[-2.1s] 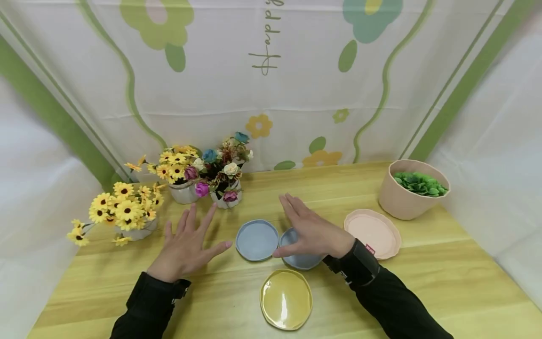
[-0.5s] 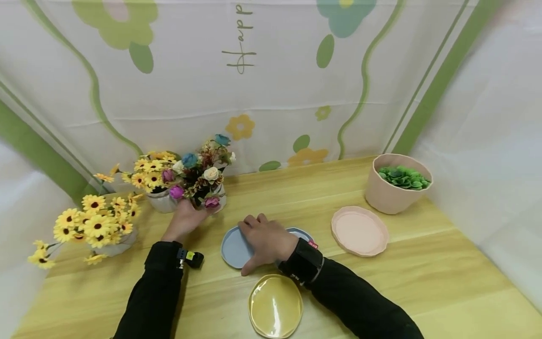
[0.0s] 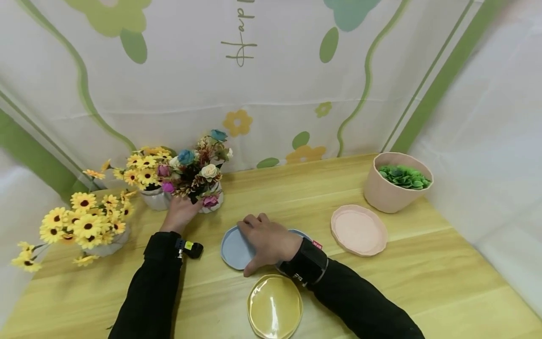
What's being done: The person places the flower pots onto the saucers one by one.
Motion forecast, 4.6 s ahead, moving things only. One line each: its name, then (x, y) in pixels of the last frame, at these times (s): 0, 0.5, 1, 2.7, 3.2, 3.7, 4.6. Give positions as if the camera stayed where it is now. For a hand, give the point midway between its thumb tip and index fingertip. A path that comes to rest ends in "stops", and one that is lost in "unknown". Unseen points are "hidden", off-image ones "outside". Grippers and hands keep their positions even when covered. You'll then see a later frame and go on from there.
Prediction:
white pot of multicolored roses: (204, 183) (203, 187) (201, 192) hidden hidden (228, 238) (245, 242)
blue saucer: (242, 248) (255, 256) (273, 263) (279, 266) (274, 264) stops
right hand: (238, 251) (252, 258) (268, 265) (275, 268) stops

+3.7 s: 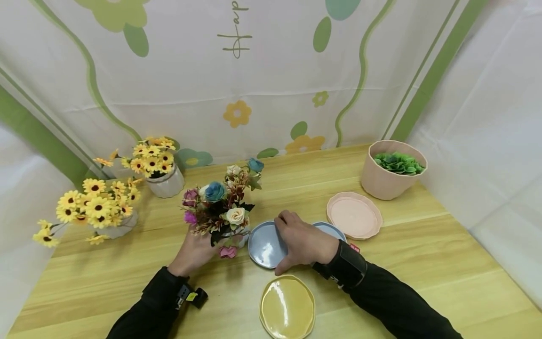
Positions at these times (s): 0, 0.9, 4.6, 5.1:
white pot of multicolored roses: (226, 219) (240, 221) (252, 184) (250, 171)
blue saucer: (269, 245) (270, 245) (257, 207) (255, 195)
left hand: (227, 219) (250, 226) unknown
right hand: (274, 248) (273, 247) (257, 201) (255, 187)

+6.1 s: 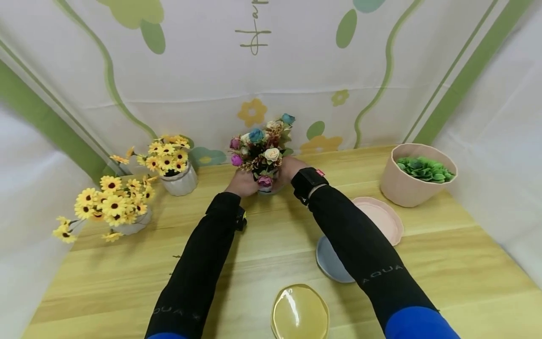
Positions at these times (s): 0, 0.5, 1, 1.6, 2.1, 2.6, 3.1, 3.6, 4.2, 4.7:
blue saucer: (339, 259) (339, 259) (339, 259) (339, 259) (340, 260) (338, 257) (330, 253) (301, 242) (271, 228) (268, 226)
left hand: (259, 178) (250, 182) (183, 207) (159, 211) (167, 190) (169, 173) (175, 163) stops
right hand: (272, 184) (281, 187) (303, 222) (334, 260) (337, 264) (333, 262) (326, 256) (300, 245) (270, 231) (266, 228)

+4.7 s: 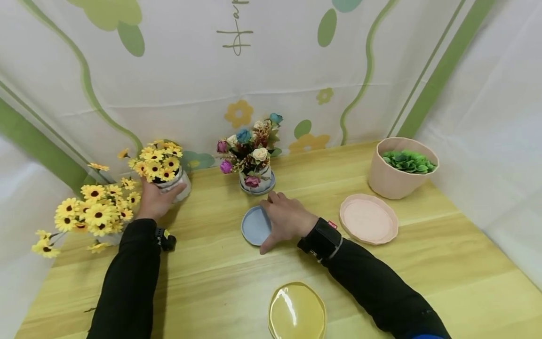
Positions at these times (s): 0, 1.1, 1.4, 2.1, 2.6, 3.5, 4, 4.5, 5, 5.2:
small white pot of yellow daisies: (165, 171) (182, 191) (186, 194) (197, 199) (200, 203) (215, 208) (216, 207) (218, 205) (238, 209) (242, 211)
left hand: (165, 171) (188, 194) (193, 196) (204, 201) (210, 208) (225, 212) (226, 212) (229, 211) (246, 214) (251, 215)

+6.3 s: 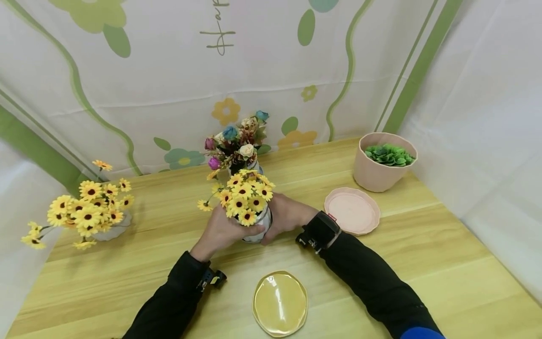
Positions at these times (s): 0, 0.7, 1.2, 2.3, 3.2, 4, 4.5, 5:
small white pot of yellow daisies: (248, 204) (249, 206) (248, 207) (246, 209) (251, 204) (272, 186) (279, 175) (283, 167)
blue saucer: (257, 231) (254, 234) (252, 235) (249, 239) (253, 232) (271, 213) (279, 203) (282, 195)
left hand: (259, 212) (260, 215) (260, 216) (258, 218) (260, 213) (282, 195) (289, 181) (294, 175)
right hand: (253, 223) (250, 224) (251, 225) (250, 227) (255, 222) (277, 205) (282, 187) (289, 184)

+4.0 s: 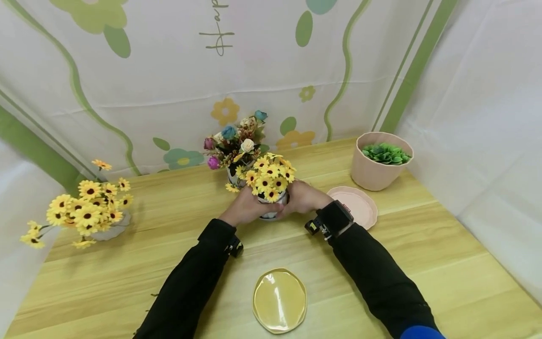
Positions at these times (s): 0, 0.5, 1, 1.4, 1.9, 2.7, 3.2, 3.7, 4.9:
small white pot of yellow daisies: (271, 185) (278, 173) (282, 166) (282, 160) (282, 154) stops
blue saucer: (270, 212) (278, 202) (281, 194) (283, 188) (283, 180) (283, 178) (280, 179) stops
left hand: (280, 193) (287, 180) (292, 174) (292, 168) (289, 159) (286, 155) (275, 168) (248, 206) (113, 251)
right hand: (276, 204) (281, 186) (287, 183) (290, 179) (292, 175) (290, 175) (285, 176) (276, 219) (275, 302)

